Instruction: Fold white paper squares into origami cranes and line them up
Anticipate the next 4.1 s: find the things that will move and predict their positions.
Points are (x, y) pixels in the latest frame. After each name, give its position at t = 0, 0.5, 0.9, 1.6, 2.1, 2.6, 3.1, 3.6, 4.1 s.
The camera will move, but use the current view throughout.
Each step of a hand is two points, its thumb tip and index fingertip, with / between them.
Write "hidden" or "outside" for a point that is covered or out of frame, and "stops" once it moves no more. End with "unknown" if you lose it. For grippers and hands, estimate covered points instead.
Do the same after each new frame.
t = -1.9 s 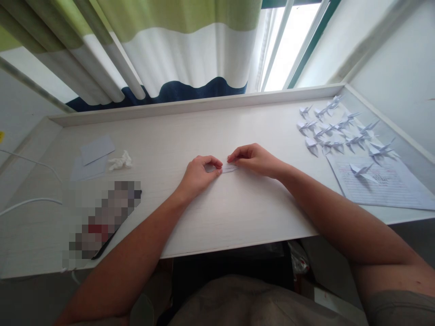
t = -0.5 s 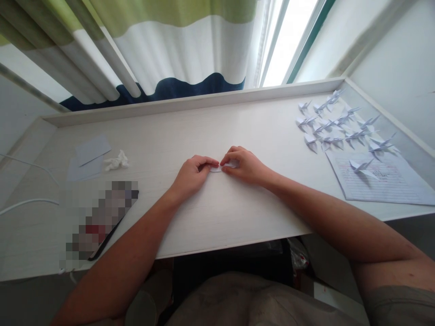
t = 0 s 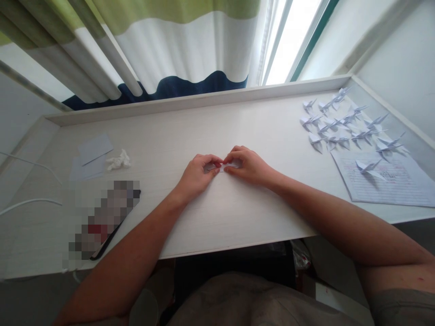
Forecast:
left hand: (219, 168)/(225, 163) (219, 168)/(223, 163) (218, 166)/(220, 168) (222, 172)/(225, 174) (225, 175)/(226, 178) (223, 173)/(228, 177) (222, 171)/(223, 173) (222, 170)/(226, 168) (219, 173)/(225, 176)
right hand: (227, 168)/(223, 167) (226, 168)/(222, 165) (231, 156)/(232, 158) (228, 170)/(225, 173) (230, 174)/(224, 176) (228, 175)/(228, 175) (228, 170)/(228, 173) (227, 170)/(222, 162) (235, 170)/(226, 164)

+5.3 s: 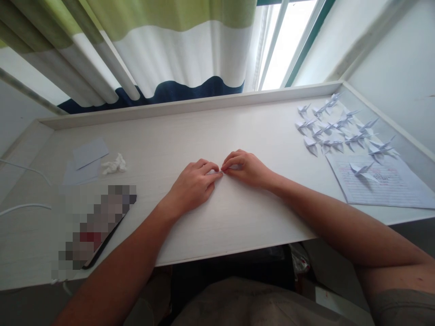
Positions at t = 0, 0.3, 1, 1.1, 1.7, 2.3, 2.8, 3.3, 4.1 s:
partly folded white paper crane: (222, 171) (223, 171) (225, 172) (227, 170) (226, 166) (221, 163) (223, 166) (219, 164) (218, 163)
left hand: (212, 180)/(223, 178) (214, 180)/(223, 179) (215, 180)/(225, 179) (216, 181)/(225, 179) (219, 174)/(223, 175) (219, 161)/(216, 163) (227, 166)/(224, 169) (225, 162)/(219, 166) (222, 161)/(217, 162)
right hand: (226, 169)/(222, 174) (226, 170)/(222, 174) (232, 172)/(222, 175) (236, 168)/(224, 170) (237, 160)/(229, 162) (224, 164)/(225, 169) (221, 166)/(227, 171) (219, 167)/(225, 161) (220, 165)/(222, 161)

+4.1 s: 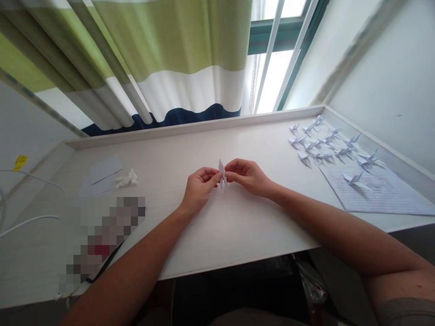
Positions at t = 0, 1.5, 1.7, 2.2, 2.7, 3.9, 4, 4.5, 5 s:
left hand: (225, 172)/(220, 174) (224, 174)/(219, 175) (226, 174)/(219, 175) (230, 183)/(223, 174) (225, 170)/(224, 172) stops
right hand: (224, 175)/(225, 173) (221, 174)/(225, 175) (221, 174)/(228, 173) (224, 184)/(223, 177) (220, 170)/(223, 172) (221, 172)/(225, 175) stops

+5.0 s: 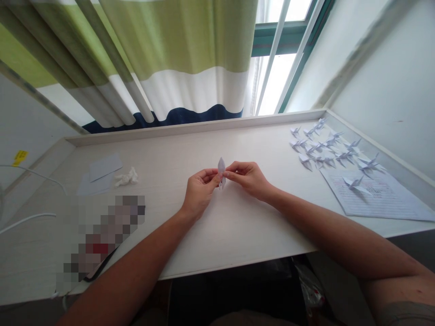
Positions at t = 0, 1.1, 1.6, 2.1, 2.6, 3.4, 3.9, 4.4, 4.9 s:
right hand: (223, 174)/(224, 176) (227, 172)/(223, 163) (228, 171)/(219, 162) (229, 174)/(219, 167) (229, 181)/(217, 182) (222, 176)/(224, 177) (222, 181)/(222, 177) (223, 181)/(219, 173) (222, 182)/(227, 179)

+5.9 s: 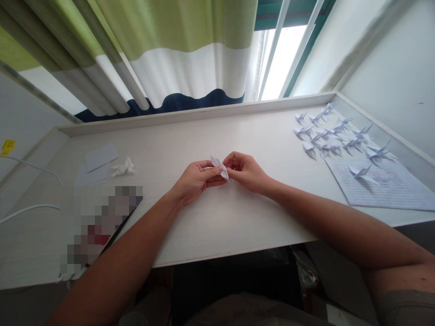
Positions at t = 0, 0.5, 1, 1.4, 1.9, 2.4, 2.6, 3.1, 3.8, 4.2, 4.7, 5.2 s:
partly folded white paper crane: (220, 168) (219, 166) (221, 165) (223, 164) (222, 162) (223, 159) stops
left hand: (227, 167)/(225, 167) (229, 166)/(222, 159) (230, 170)/(221, 158) (229, 166)/(222, 165) (224, 163)/(223, 167) (225, 161)/(221, 161) (225, 162)/(221, 160) (226, 163)/(220, 157) (225, 161)/(217, 160) (228, 166)/(223, 164) (224, 162)/(222, 163) (224, 163)/(213, 157)
right hand: (216, 174)/(224, 169) (220, 167)/(220, 170) (221, 169)/(221, 166) (221, 166)/(222, 166) (220, 166)/(226, 168) (223, 163)/(225, 163) (223, 165)/(226, 163) (221, 167)/(226, 157) (222, 163)/(222, 165) stops

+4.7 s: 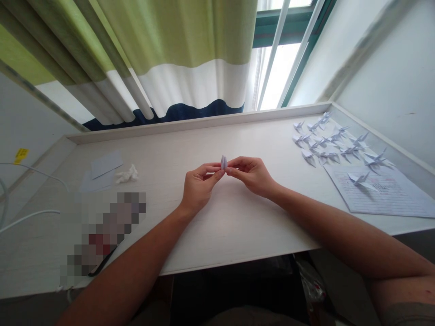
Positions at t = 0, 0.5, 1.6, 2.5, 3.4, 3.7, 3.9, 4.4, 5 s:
left hand: (226, 170)/(224, 170) (226, 170)/(215, 164) (226, 174)/(223, 177) (222, 172)/(221, 171) (228, 170)/(225, 171) (229, 169)/(226, 171) (227, 167)/(224, 170) (223, 164)/(221, 167) (220, 162)/(219, 166)
right hand: (225, 171)/(226, 170) (223, 172)/(226, 170) (225, 169)/(227, 166) (225, 169)/(230, 170) (229, 166)/(227, 162) (229, 166)/(224, 160) (230, 163)/(225, 164) (224, 173)/(221, 177) (224, 176)/(218, 174)

